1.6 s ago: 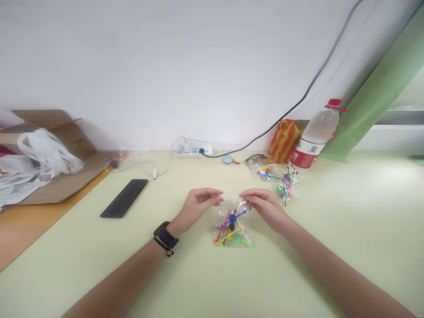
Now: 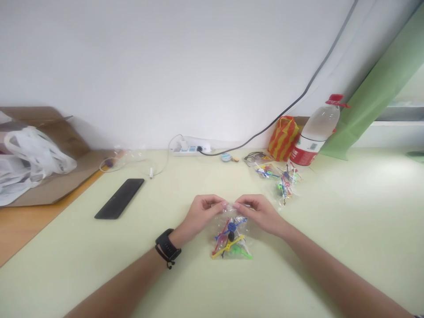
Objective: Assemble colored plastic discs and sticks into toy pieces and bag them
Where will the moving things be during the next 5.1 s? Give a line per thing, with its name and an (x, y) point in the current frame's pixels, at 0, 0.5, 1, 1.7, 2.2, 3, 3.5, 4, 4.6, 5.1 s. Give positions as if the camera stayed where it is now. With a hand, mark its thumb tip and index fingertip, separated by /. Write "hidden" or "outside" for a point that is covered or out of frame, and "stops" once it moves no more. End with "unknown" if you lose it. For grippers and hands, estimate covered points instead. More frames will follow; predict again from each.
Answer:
clear plastic zip bag: (232, 234) (229, 229) (228, 225) (227, 221) (225, 219) (224, 216) (226, 215) (226, 218) (227, 227) (226, 224)
left hand: (228, 204)/(229, 208) (226, 204)/(226, 206) (224, 202)/(225, 202) (216, 197)/(221, 196) (220, 200)/(219, 195) (220, 199)/(221, 195) (218, 198)/(220, 199) (223, 203)/(225, 197) (229, 209)/(229, 212) (224, 206)/(220, 210)
right hand: (234, 205)/(234, 213) (238, 200)/(240, 209) (236, 202)/(237, 206) (241, 198)/(237, 197) (238, 200)/(236, 197) (238, 200)/(235, 195) (243, 200)/(238, 202) (238, 202)/(234, 198) (233, 208)/(234, 215) (237, 205)/(239, 211)

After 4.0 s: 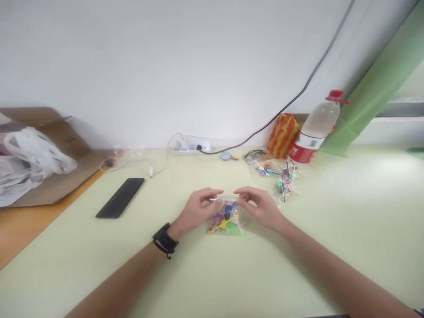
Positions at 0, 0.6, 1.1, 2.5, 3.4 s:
clear plastic zip bag: (226, 216) (227, 225) (226, 222) (249, 194) (258, 189)
left hand: (224, 201)/(225, 195) (229, 207)/(229, 210) (224, 204)/(220, 208) (212, 189)/(212, 196) (223, 208)/(224, 207)
right hand: (238, 201)/(234, 196) (233, 206)/(234, 213) (237, 203)/(239, 209) (232, 215)/(233, 212) (249, 193)/(251, 194)

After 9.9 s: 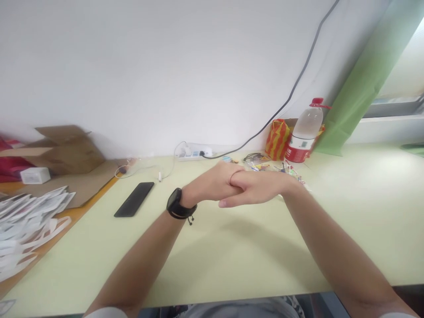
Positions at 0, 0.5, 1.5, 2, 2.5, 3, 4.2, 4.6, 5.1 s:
clear plastic zip bag: hidden hidden (249, 195) (239, 202) (241, 194) (253, 185) (252, 185) (258, 178) (249, 180)
left hand: (239, 188)/(236, 189) (241, 188)/(242, 190) (230, 208)/(228, 193) (222, 203)/(229, 197) (225, 199)/(226, 197) (230, 210)/(221, 213) (223, 194)/(226, 202) (220, 191)/(226, 198) (211, 182)/(224, 195)
right hand: (217, 207)/(241, 202) (229, 203)/(237, 195) (250, 190)/(251, 189) (250, 191)/(245, 186) (253, 186)/(244, 184) (268, 175)/(260, 172) (275, 172)/(264, 172) (283, 170)/(272, 168) (264, 179)/(259, 182)

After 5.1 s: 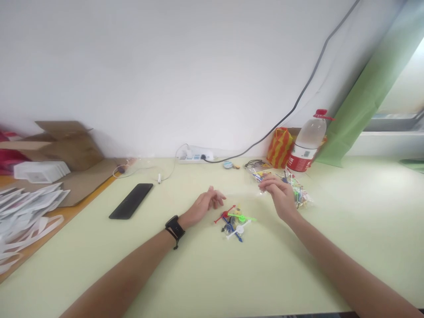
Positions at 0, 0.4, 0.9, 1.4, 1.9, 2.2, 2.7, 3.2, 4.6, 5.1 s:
clear plastic zip bag: (252, 187) (237, 174) hidden hidden hidden hidden hidden hidden hidden hidden
red plastic stick: (224, 215) (224, 215) (224, 215) (224, 215) (227, 213) (227, 212) (206, 191) (206, 187) (224, 201) (224, 201)
blue plastic stick: (232, 230) (232, 230) (232, 230) (232, 230) (232, 230) (232, 230) (232, 230) (232, 230) (211, 189) (212, 186)
blue plastic disc: (230, 227) (230, 227) (230, 227) (230, 227) (230, 227) (230, 227) (230, 227) (230, 227) (210, 190) (210, 192)
red plastic disc: (225, 215) (225, 215) (225, 215) (225, 215) (229, 212) (230, 213) (203, 191) (199, 188) hidden hidden
left hand: (213, 187)/(225, 201) (209, 182)/(223, 198) (212, 192)/(210, 185) (225, 187)/(224, 176) (224, 180)/(222, 167) (223, 206)/(228, 201) (207, 187)/(206, 191) (205, 192)/(204, 188) (207, 193)/(211, 189) (210, 198)/(210, 201)
right hand: (268, 187)/(262, 189) (267, 181)/(258, 167) (250, 198)/(246, 196) (240, 207)/(235, 198) (236, 211)/(234, 216) (235, 213)/(233, 215) (208, 191)/(209, 193) (210, 192)/(209, 189) (208, 189)/(206, 189) (212, 191)/(211, 193)

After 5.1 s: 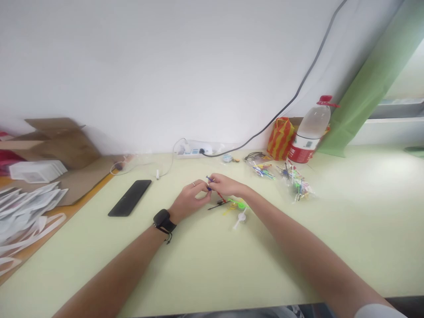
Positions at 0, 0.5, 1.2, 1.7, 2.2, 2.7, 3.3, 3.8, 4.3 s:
blue plastic stick: (210, 180) (210, 185) hidden hidden hidden (222, 187) stops
black plastic stick: (219, 204) (218, 206) (205, 178) (200, 181) (210, 185) (220, 183) (223, 184) stops
green plastic disc piece: (241, 205) (241, 205) (241, 205) (241, 205) (241, 205) (241, 205) (240, 204) (217, 178) (209, 185)
black plastic disc: (220, 203) (212, 191) (203, 178) (200, 181) (204, 184) (199, 196) (198, 190) stops
left hand: (210, 193)/(209, 196) (206, 191)/(210, 187) (203, 181)/(203, 176) (201, 180)/(198, 179) (204, 189)/(204, 186) (203, 199)/(199, 199) (201, 193)/(205, 183) (204, 187)/(206, 177) (209, 195)/(208, 198)
right hand: (212, 186)/(210, 187) (219, 204)/(218, 199) (201, 174)/(204, 177) (201, 185)/(199, 183) (206, 184)/(204, 184) (223, 188)/(224, 185) (247, 207)/(244, 201) (222, 183)/(222, 180) (213, 185)/(213, 185)

